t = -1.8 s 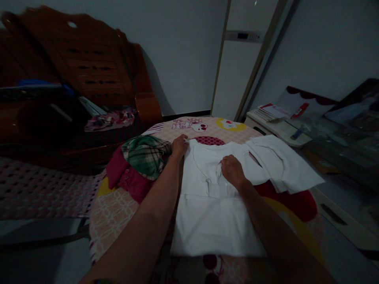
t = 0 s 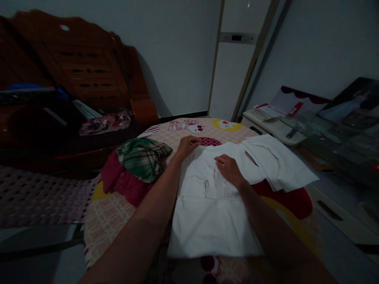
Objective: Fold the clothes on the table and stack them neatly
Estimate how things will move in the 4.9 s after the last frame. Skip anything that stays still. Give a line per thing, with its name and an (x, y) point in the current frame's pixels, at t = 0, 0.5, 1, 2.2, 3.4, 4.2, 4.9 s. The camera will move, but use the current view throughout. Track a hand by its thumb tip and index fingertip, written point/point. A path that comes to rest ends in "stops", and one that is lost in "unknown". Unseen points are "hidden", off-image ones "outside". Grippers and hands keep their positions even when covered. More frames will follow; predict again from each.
right hand: (216, 163)/(212, 162) (217, 161)/(215, 158) (218, 163)/(217, 162) (248, 163)/(246, 162) (220, 168)/(217, 167) (235, 146)/(234, 144) (237, 146)/(236, 143)

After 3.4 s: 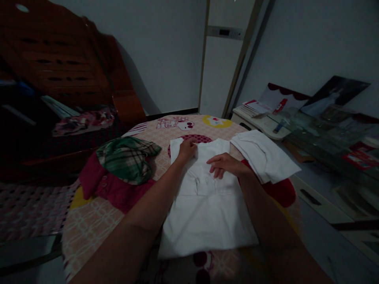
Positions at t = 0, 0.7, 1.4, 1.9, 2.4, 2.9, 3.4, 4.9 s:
left hand: (195, 147)/(197, 143) (197, 151)/(198, 145) (196, 152)/(197, 145) (195, 151)/(197, 144) (196, 152)/(197, 144) (196, 151)/(197, 145) (195, 151)/(197, 144) (189, 180)/(190, 177)
right hand: (211, 165)/(208, 164) (226, 143)/(225, 141) (228, 143)/(227, 140) (226, 143)/(226, 140) (207, 177)/(208, 176) (210, 175)/(208, 175) (207, 178)/(205, 181) (228, 179)/(227, 178)

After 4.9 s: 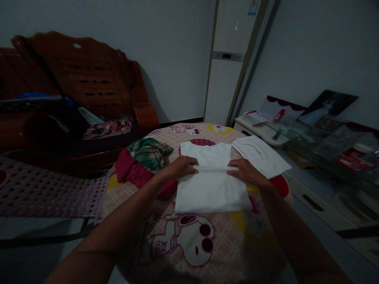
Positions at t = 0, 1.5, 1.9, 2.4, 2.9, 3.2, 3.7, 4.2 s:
white shirt: (211, 181) (208, 169) (207, 167) (207, 166) (207, 166) (207, 166) (207, 168) (206, 169)
left hand: (196, 172)/(197, 171) (195, 153)/(198, 147) (198, 164)/(195, 154) (200, 175)/(199, 163) (192, 173)/(194, 165) (202, 182)/(203, 168) (185, 152)/(181, 142) (185, 151)/(184, 146)
right hand: (228, 172)/(227, 172) (218, 152)/(215, 149) (217, 161)/(219, 153) (217, 172)/(217, 162) (219, 173)/(220, 164) (214, 176)/(215, 166) (225, 154)/(226, 150) (226, 152)/(223, 144)

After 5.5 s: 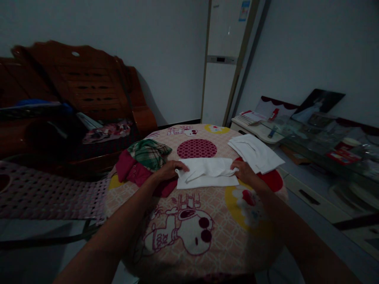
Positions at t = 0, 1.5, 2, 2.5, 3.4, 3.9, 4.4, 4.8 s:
white shirt: (207, 172) (208, 172) (206, 173) (206, 173) (241, 147) (261, 145) (258, 149) (257, 151)
left hand: (182, 174)/(186, 173) (207, 176)/(211, 167) (201, 165)/(206, 159) (182, 164)/(181, 163) (215, 130)/(216, 131) (250, 126)/(250, 119) (243, 145)/(245, 136) (202, 156)/(206, 153)
right hand: (238, 174)/(231, 172) (229, 161)/(227, 159) (219, 164)/(216, 158) (227, 163)/(226, 159) (261, 149)/(265, 147) (274, 153)/(277, 153) (275, 157)/(287, 156) (229, 158)/(227, 158)

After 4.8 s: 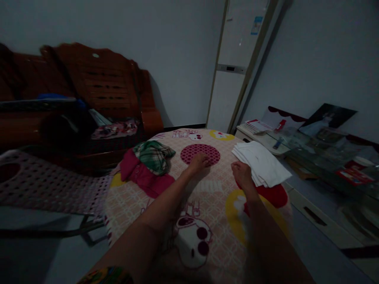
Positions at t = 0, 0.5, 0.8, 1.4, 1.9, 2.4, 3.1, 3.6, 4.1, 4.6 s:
green plaid shirt: (153, 156) (158, 157) (161, 156) (201, 170) (206, 167) (208, 167) (208, 166) (208, 165) (203, 171) (200, 168)
left hand: (205, 162)/(210, 159) (151, 152)/(151, 150) (160, 147)/(162, 146) (204, 163)/(208, 159) (179, 165)/(186, 154) (195, 161)/(195, 163) (194, 169)/(199, 163) (192, 151)/(193, 154) (194, 160)/(192, 160) (188, 176)/(196, 169)
right hand: (233, 166)/(230, 166) (217, 173)/(214, 174) (216, 173)/(213, 174) (218, 172)/(217, 174) (235, 165)/(235, 166) (237, 164)/(236, 165) (235, 164)/(235, 166) (235, 164)/(235, 168) (234, 164)/(235, 168) (226, 167)/(231, 161)

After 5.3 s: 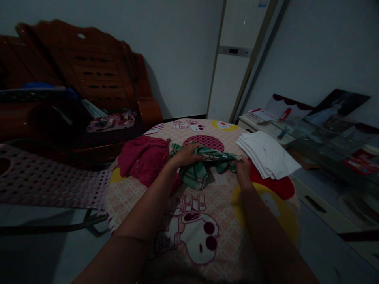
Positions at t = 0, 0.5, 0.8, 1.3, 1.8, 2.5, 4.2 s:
green plaid shirt: (203, 163) (202, 161) (206, 161) (204, 158) (226, 160) (209, 151) (212, 157)
left hand: (202, 157)/(204, 152) (186, 149)/(193, 149) (194, 164)/(196, 159) (189, 158)/(189, 157) (194, 148)/(198, 141) (183, 127)/(181, 117) (147, 172)/(155, 169)
right hand: (233, 158)/(235, 159) (215, 179)/(216, 174) (232, 159)/(232, 157) (225, 168)/(226, 167) unknown

